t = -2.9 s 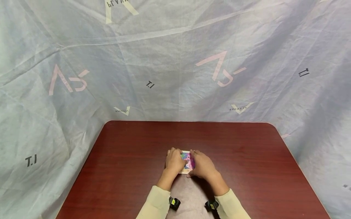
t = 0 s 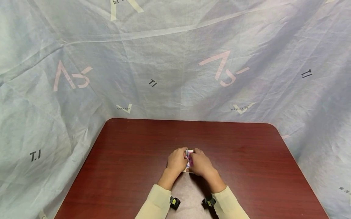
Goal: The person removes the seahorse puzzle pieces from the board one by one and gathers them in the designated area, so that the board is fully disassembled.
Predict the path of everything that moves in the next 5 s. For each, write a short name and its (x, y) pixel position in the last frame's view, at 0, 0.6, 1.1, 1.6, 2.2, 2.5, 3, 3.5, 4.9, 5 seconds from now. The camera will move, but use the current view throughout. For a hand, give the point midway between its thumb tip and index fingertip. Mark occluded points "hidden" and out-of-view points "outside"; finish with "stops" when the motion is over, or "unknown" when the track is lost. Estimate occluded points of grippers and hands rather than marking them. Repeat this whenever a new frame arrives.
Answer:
blue-green corner puzzle piece: (186, 153) (186, 152) (184, 151) (181, 151) (176, 151) (172, 151) (167, 151) (162, 152) (158, 151) (159, 152)
left hand: (189, 154) (188, 152) (187, 151) (184, 151) (178, 151) (174, 150) (169, 150) (164, 150) stops

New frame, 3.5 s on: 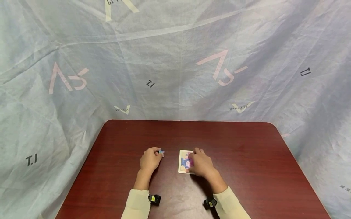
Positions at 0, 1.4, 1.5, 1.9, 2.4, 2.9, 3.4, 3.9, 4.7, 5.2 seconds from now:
left hand: (163, 151) (160, 151) (161, 152) (171, 154) (181, 158) (185, 162) stops

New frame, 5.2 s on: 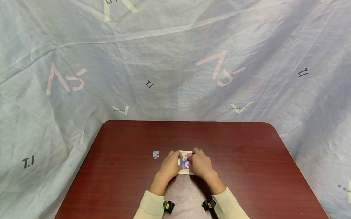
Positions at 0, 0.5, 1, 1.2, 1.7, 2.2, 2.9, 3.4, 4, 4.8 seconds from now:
blue-purple edge puzzle piece: (183, 162) (183, 162) (183, 161) (183, 162) (184, 162) (184, 161) (180, 161) (178, 161) (174, 161) (167, 162)
left hand: (184, 163) (184, 163) (184, 162) (185, 161) (185, 159) (184, 160) (180, 159) (177, 159) (174, 158) (168, 160)

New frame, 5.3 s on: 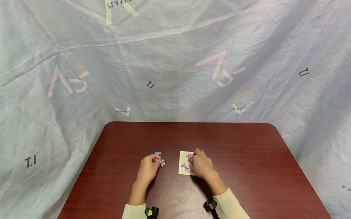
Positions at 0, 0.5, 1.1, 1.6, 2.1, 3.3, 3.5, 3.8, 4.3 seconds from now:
left hand: (162, 160) (159, 159) (156, 158) (156, 159) (156, 159) (176, 163) (178, 164) (181, 167) (185, 167)

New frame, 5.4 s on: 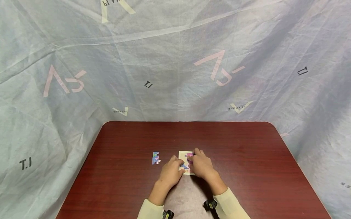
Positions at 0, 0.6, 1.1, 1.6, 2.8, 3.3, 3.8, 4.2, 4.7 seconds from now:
blue and sandy corner puzzle piece: (184, 168) (184, 168) (184, 168) (184, 168) (183, 167) (183, 167) (183, 166) (182, 165) (174, 166)
left hand: (186, 168) (186, 168) (186, 168) (186, 168) (185, 166) (185, 166) (186, 166) (184, 163) (175, 162)

